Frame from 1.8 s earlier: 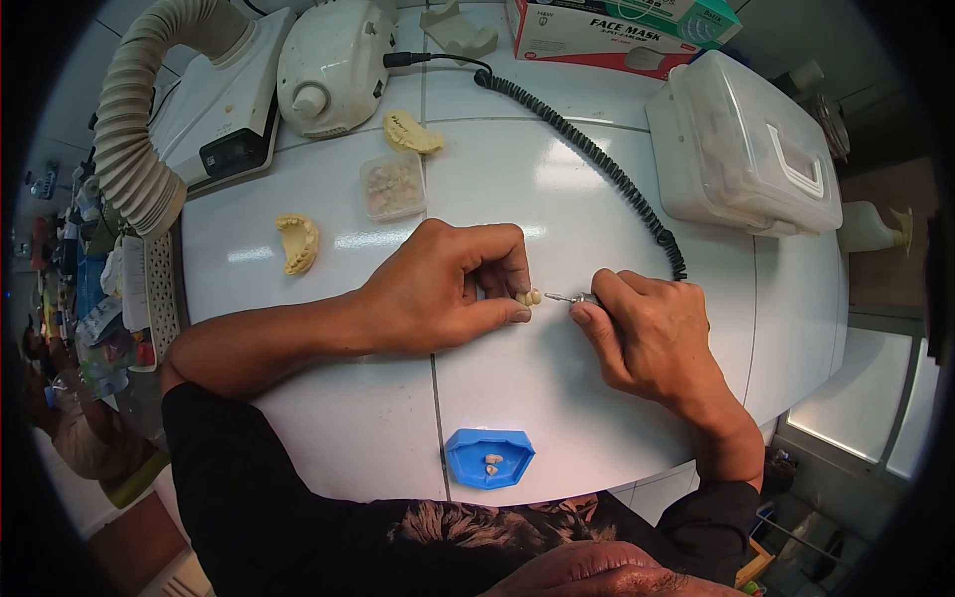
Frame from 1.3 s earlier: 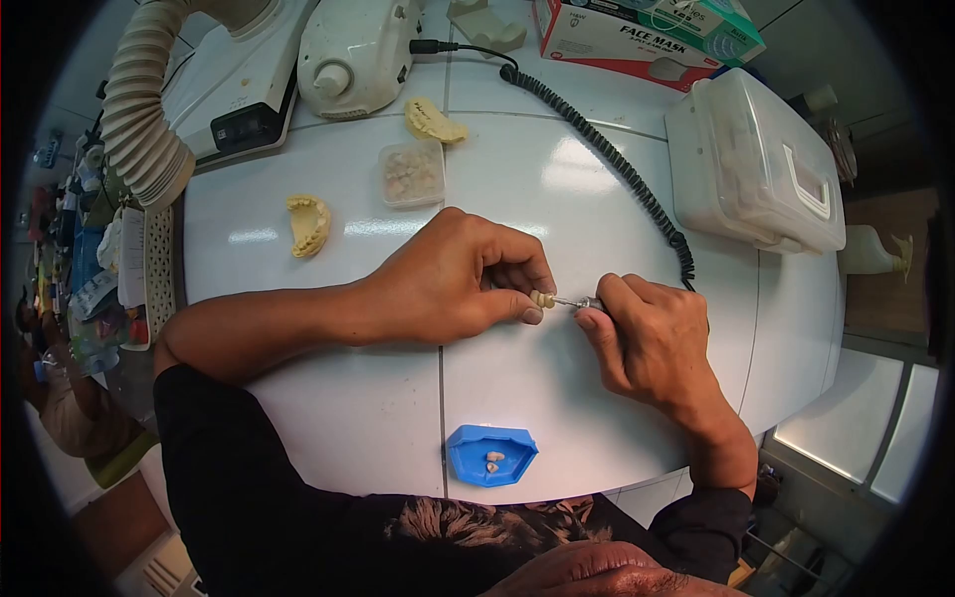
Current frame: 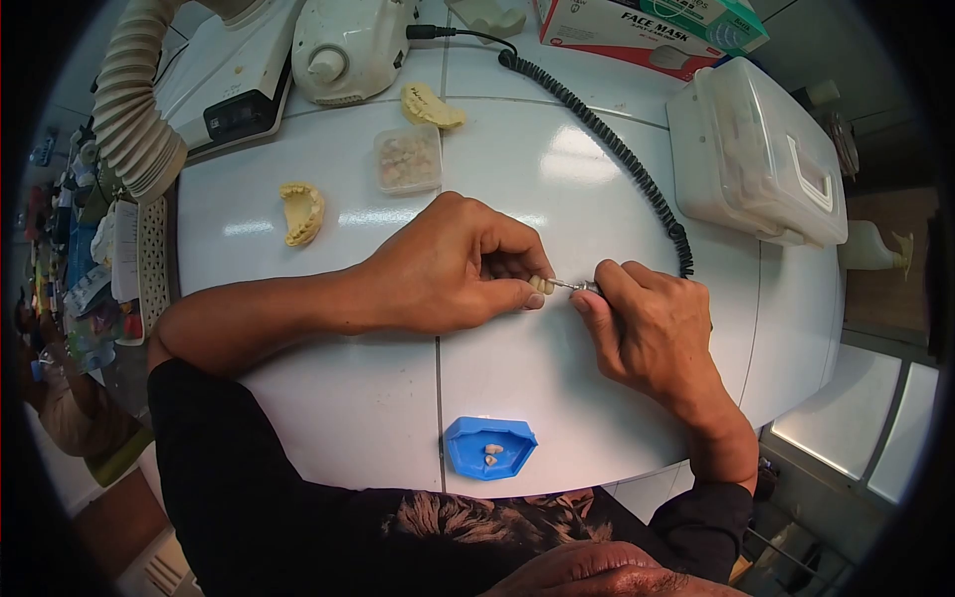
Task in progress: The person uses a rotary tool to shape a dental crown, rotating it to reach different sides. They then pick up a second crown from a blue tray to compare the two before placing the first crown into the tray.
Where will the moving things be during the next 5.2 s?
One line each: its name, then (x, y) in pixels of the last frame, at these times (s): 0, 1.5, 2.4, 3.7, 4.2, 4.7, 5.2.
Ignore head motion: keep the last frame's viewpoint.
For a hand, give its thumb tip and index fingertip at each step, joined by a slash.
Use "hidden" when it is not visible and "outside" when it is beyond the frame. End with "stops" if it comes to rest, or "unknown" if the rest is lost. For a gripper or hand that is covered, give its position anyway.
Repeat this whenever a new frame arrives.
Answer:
ivory dental crown: (543, 285) (541, 284) (546, 265) (543, 277) stops
left hand: (533, 305)/(541, 286) (523, 302)/(536, 285) (531, 278)/(551, 263) (539, 300)/(543, 273) (541, 305)/(545, 284) (540, 296)/(540, 277) (539, 296)/(536, 278)
right hand: (572, 297)/(611, 305) (575, 301)/(613, 309) (595, 299)/(627, 311) (588, 297)/(626, 308) (577, 300)/(619, 307) (571, 295)/(615, 303) (571, 293)/(615, 301)

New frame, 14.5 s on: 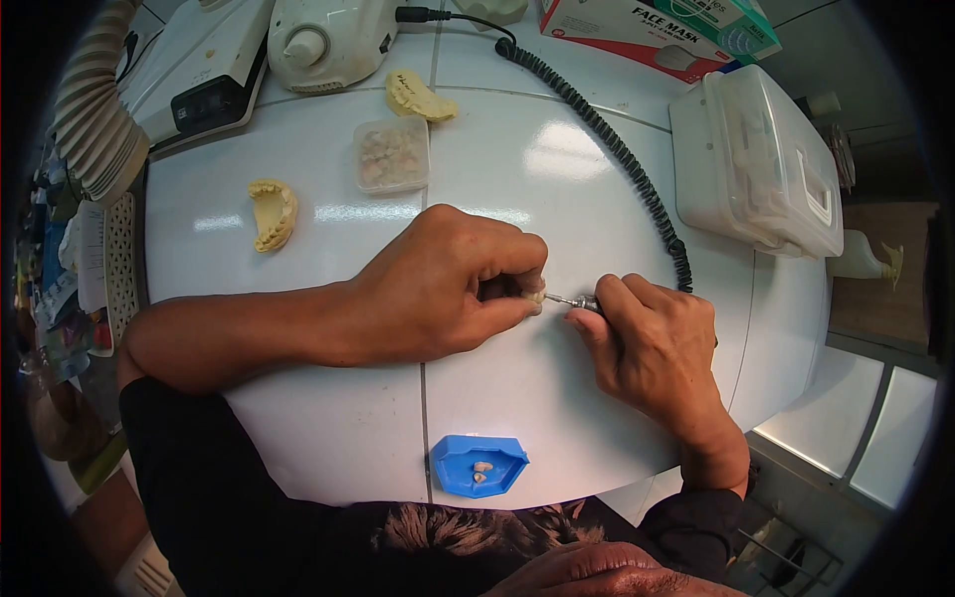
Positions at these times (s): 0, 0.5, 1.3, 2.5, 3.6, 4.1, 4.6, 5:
ivory dental crown: (534, 298) (539, 289) (543, 256) (552, 304) (543, 300) (563, 284) (551, 277) (554, 276)
rotary tool handpiece with coiled cord: (591, 304) (601, 302) (607, 289) (635, 276) (630, 281) (631, 281) (629, 283) (615, 293)
left hand: (522, 310)/(511, 294) (535, 307)/(529, 288) (536, 274)/(538, 252) (531, 324)/(552, 294) (527, 313)/(538, 295) (537, 299)/(558, 283) (533, 289)/(546, 271) (541, 281)/(545, 266)
right hand: (566, 314)/(618, 324) (580, 311)/(621, 320) (592, 303)/(613, 308) (621, 278)/(648, 305) (619, 286)/(648, 306) (619, 289)/(648, 306) (617, 291)/(647, 305) (600, 304)/(637, 313)

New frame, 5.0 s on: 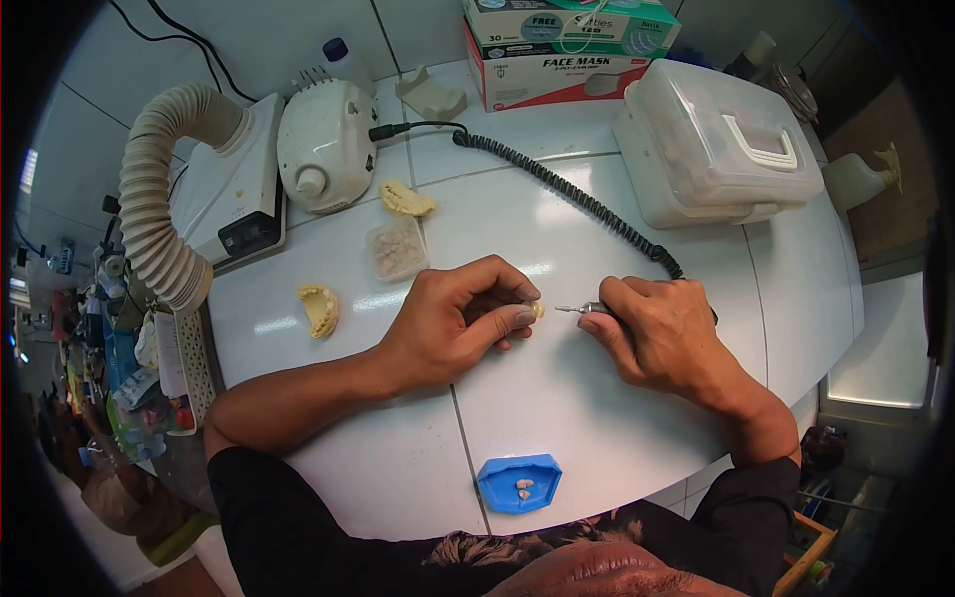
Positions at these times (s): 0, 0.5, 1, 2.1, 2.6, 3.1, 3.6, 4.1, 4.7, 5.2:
rotary tool handpiece with coiled cord: (595, 309) (589, 317) (586, 320) stops
left hand: (525, 315)/(528, 303) (528, 338)/(524, 314) (524, 332)/(531, 309) (520, 326)/(528, 313) stops
right hand: (581, 321)/(623, 320) (572, 333)/(616, 327) stops

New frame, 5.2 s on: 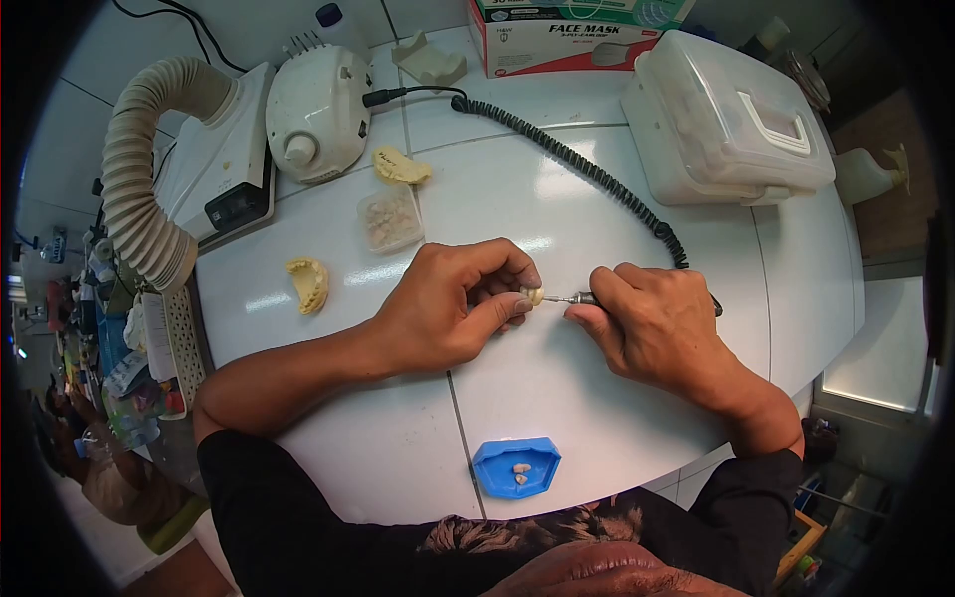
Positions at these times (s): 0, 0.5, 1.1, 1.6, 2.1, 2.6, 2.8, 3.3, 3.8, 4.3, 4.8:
ivory dental crown: (534, 296) (534, 295) (532, 295) (527, 276) (534, 272) (521, 262) (525, 263) (520, 286) (523, 297) (526, 307) (524, 308)
left hand: (517, 302)/(526, 289) (518, 302)/(524, 288) (520, 301)/(524, 290) (518, 283)/(533, 273) (524, 283)/(541, 272) (514, 273)/(544, 262) (521, 278)/(543, 267) (527, 307)/(528, 284) (533, 323)/(514, 294) (536, 338)/(518, 306) (532, 329)/(510, 307)

